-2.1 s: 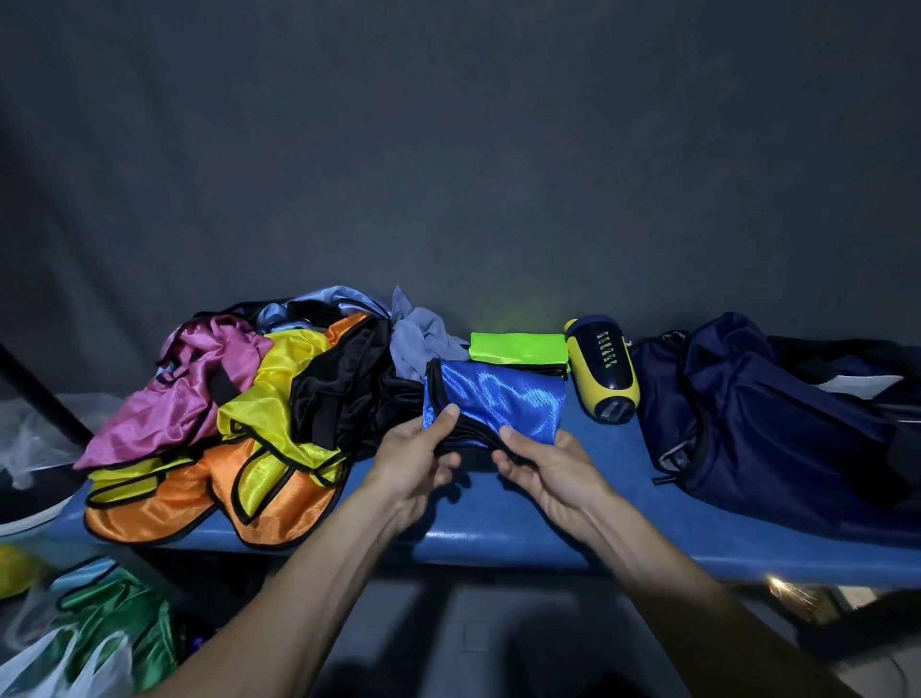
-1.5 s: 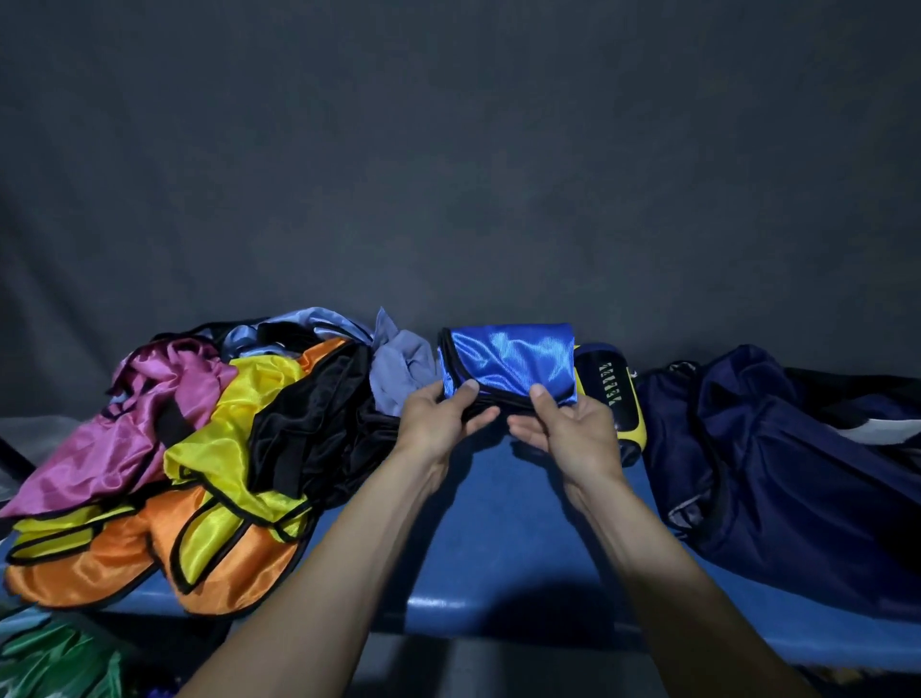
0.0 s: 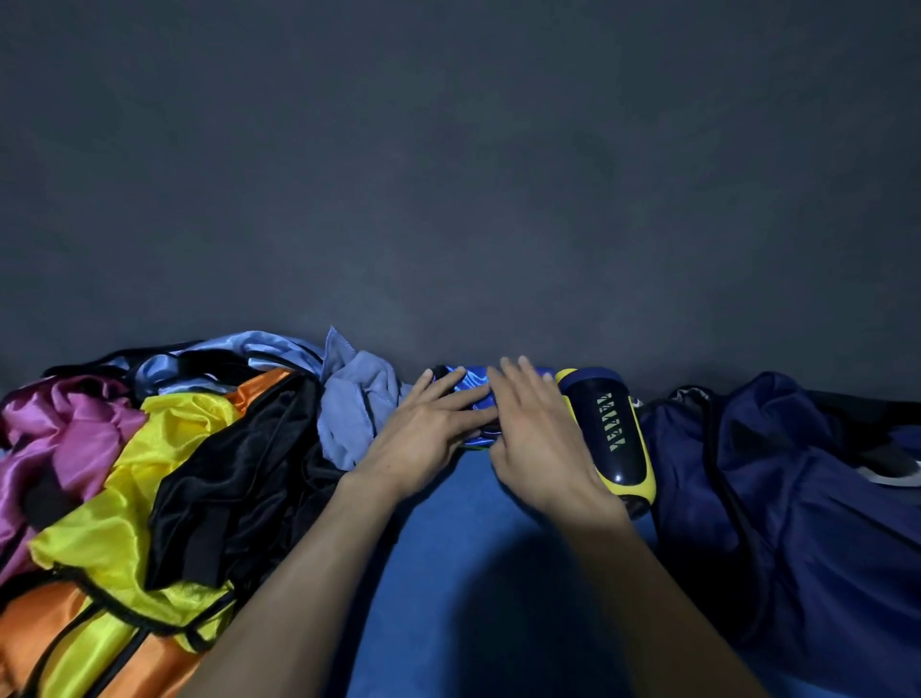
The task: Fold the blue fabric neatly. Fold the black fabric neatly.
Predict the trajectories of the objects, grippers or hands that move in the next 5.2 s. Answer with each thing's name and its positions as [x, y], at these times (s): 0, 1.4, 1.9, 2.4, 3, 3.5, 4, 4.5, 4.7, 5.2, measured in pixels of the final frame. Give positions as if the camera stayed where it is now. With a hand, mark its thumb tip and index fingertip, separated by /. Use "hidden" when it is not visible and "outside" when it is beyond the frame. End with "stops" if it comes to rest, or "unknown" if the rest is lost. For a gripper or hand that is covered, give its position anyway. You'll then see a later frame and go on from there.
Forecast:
shiny blue folded fabric: [476, 394] [514, 407] stops
black satin fabric vest: [237, 492] [237, 492] [237, 492] [231, 491] [403, 475] [476, 397] outside hidden hidden hidden
left hand: [477, 424]/[504, 403] [411, 450]/[436, 422] [96, 575]/[105, 474] [160, 606]/[162, 493] [177, 588]/[143, 459] unknown
right hand: [502, 435]/[496, 372] [478, 449]/[498, 379] [243, 555]/[216, 442] [291, 413]/[249, 389] [523, 319]/[496, 300] unknown

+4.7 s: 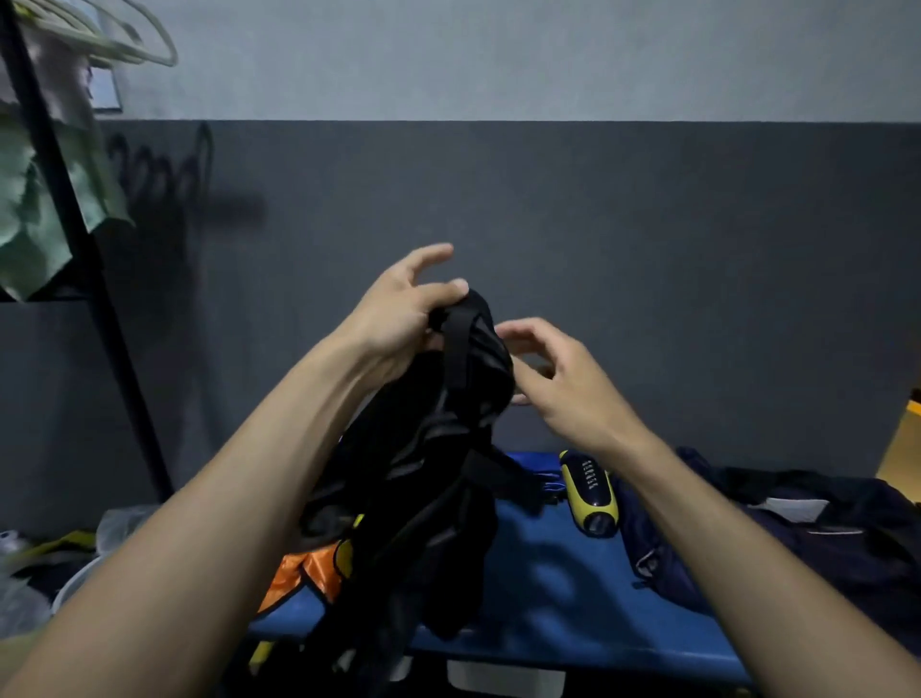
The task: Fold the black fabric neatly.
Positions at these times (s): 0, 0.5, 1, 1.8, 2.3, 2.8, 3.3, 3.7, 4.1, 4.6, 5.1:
black satin fabric vest: [417, 489] [468, 461] [560, 466] [572, 433] [600, 445] [556, 523] [423, 544] [394, 529] [431, 531] [448, 538] [451, 541]
left hand: [465, 287]/[462, 255] [364, 244]/[361, 231] [396, 358]/[408, 360] [399, 476]/[444, 470] [478, 459]/[453, 473] [409, 427]/[400, 441] [462, 309]/[424, 337] [477, 341]/[464, 349] [464, 352]/[459, 362] [461, 365]/[456, 377] [471, 372]/[465, 384]
right hand: [490, 347]/[485, 337] [525, 438]/[518, 440] [587, 297]/[579, 334] [570, 263]/[577, 265] [636, 253]/[631, 259] [678, 385]/[657, 392] [551, 402]/[548, 383] [472, 358]/[477, 355] [454, 361]/[480, 398] [468, 382]/[482, 398] [490, 377]/[484, 409]

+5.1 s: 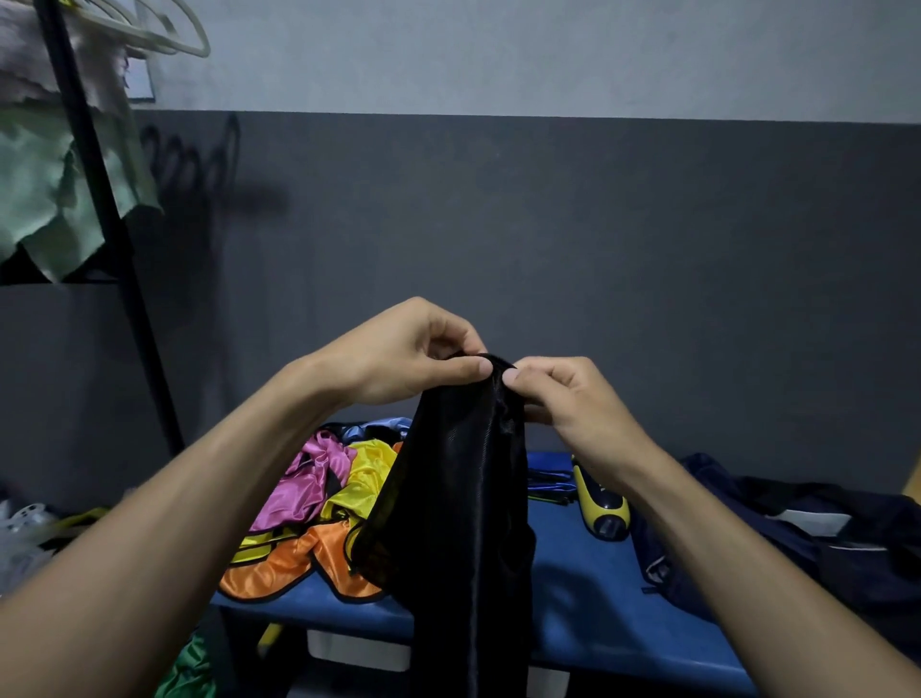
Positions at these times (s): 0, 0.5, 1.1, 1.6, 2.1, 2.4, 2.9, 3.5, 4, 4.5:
black satin fabric vest: [460, 533] [492, 514] [518, 514] [486, 513] [461, 478] [487, 501] [493, 513] [498, 504] [489, 509] [489, 516]
left hand: [488, 365]/[481, 376] [481, 442]/[465, 451] [380, 439]/[359, 443] [343, 350]/[350, 349] [335, 284]/[346, 278] [346, 334]/[346, 321] [346, 343]/[347, 313] [338, 333]/[338, 324] [323, 339]/[327, 332] [323, 344]/[328, 339]
right hand: [506, 371]/[499, 403] [547, 306]/[546, 314] [638, 341]/[623, 328] [658, 365]/[640, 358] [673, 351]/[648, 349] [650, 338]/[650, 330] [662, 349]/[646, 351] [667, 335]/[668, 339] [659, 350]/[641, 334] [660, 359]/[627, 334]

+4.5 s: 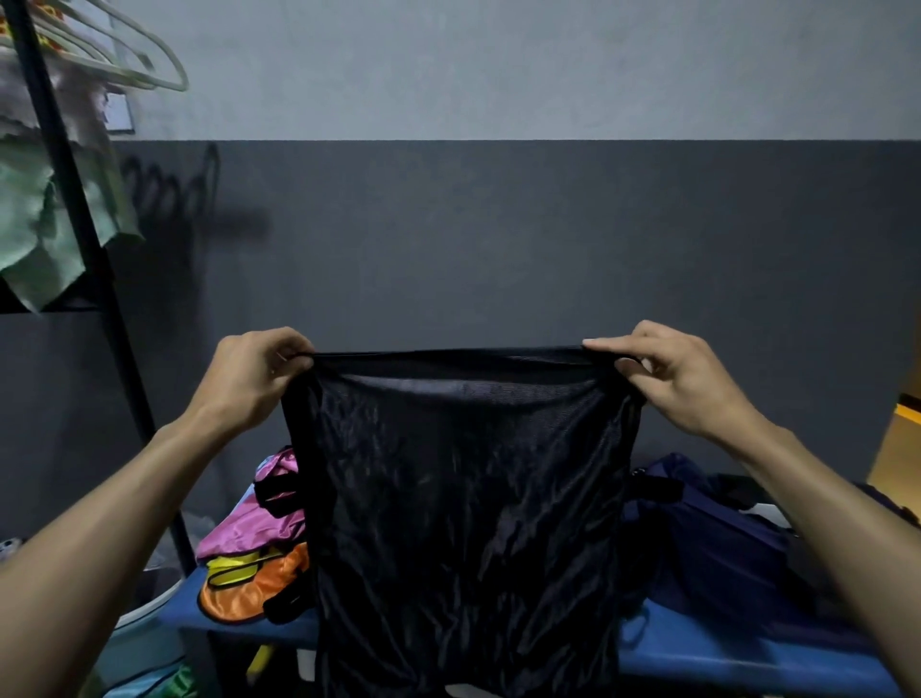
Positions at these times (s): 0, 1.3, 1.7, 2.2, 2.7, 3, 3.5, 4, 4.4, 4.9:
black satin fabric vest: [468, 521] [484, 548] [473, 559] [469, 570] [479, 568] [498, 536] [547, 532] [534, 533] [522, 534] [469, 530]
left hand: [304, 362]/[308, 358] [353, 414]/[346, 423] [464, 406]/[461, 416] [464, 411]/[468, 415] [445, 402]/[480, 406] [427, 413]/[453, 404] [497, 462]/[494, 424] [505, 474]/[476, 485] [483, 445]/[453, 452] [421, 375]/[412, 374]
right hand: [622, 363]/[590, 342] [587, 414]/[603, 427] [475, 395]/[482, 406] [468, 398]/[477, 407] [459, 405]/[489, 408] [521, 402]/[515, 399] [550, 365]/[538, 368] [563, 359]/[553, 361] [568, 364]/[557, 366] [569, 390]/[553, 380]

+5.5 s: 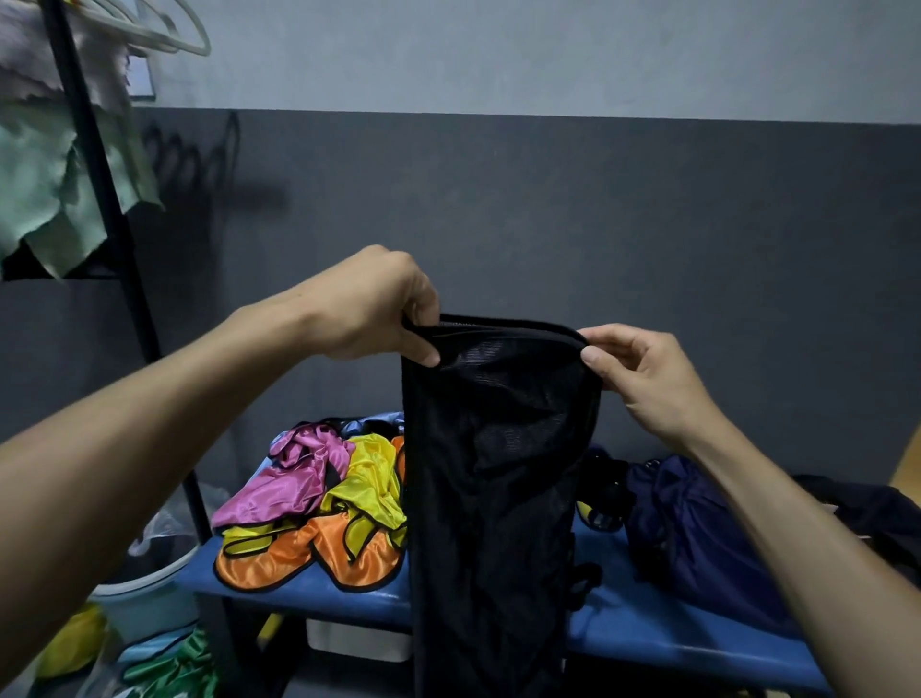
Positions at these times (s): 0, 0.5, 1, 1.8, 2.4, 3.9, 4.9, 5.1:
black satin fabric vest: [494, 511] [507, 501] [486, 526] [443, 519] [383, 518] [423, 525] [421, 525] [407, 542]
left hand: [438, 355]/[413, 331] [465, 341]/[431, 323] [525, 345]/[506, 349] [437, 328]/[421, 339] [493, 364]/[480, 366] [481, 350]/[457, 361] [328, 422]/[319, 439] [318, 430]/[310, 445]
right hand: [585, 351]/[572, 340] [554, 315]/[536, 321] [525, 397]/[517, 378] [551, 558]/[539, 557] [463, 486]/[458, 417] [498, 479]/[489, 484] [439, 468]/[443, 468] [428, 490]/[433, 488]

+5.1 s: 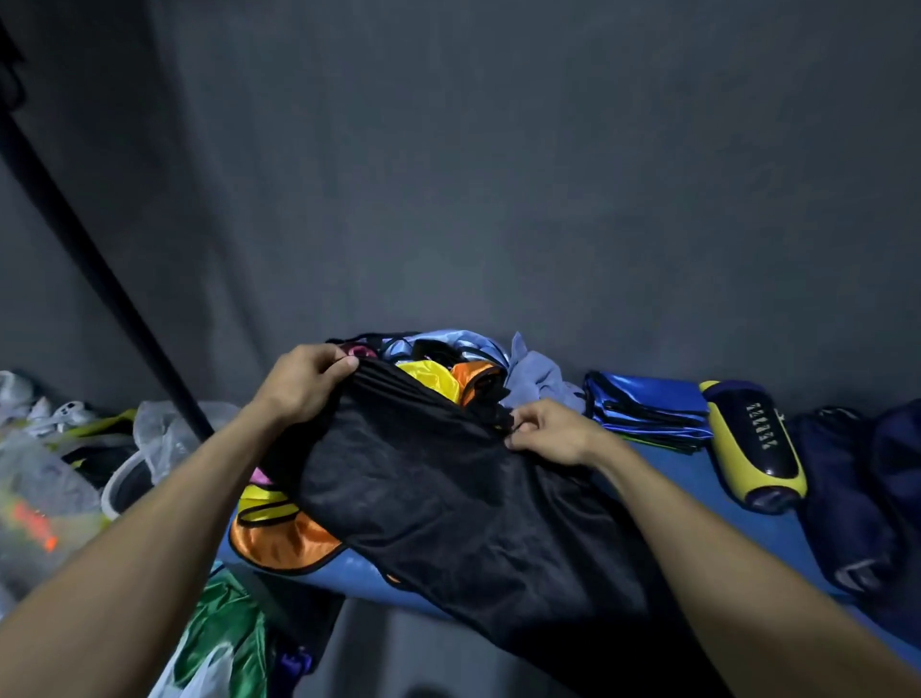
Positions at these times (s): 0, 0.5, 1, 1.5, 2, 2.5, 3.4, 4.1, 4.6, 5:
black satin fabric vest: [482, 518] [489, 540] [504, 502] [472, 489] [492, 500] [472, 493] [494, 512] [499, 509] [484, 505] [511, 523]
left hand: [352, 359]/[342, 381] [359, 360]/[350, 369] [357, 374]/[341, 374] [659, 692]/[667, 581] [653, 582]/[666, 573] [641, 509]/[647, 514] [740, 620]/[747, 611] [696, 500]/[702, 529] [679, 475]/[680, 508] [748, 487]/[700, 526]
right hand: [508, 445]/[515, 445] [547, 506]/[556, 511] [598, 479]/[598, 427] outside/[732, 606] outside/[744, 589] [836, 554]/[815, 518] [829, 589]/[867, 650] [816, 573]/[834, 590] [806, 596]/[851, 638] [814, 499]/[858, 522]

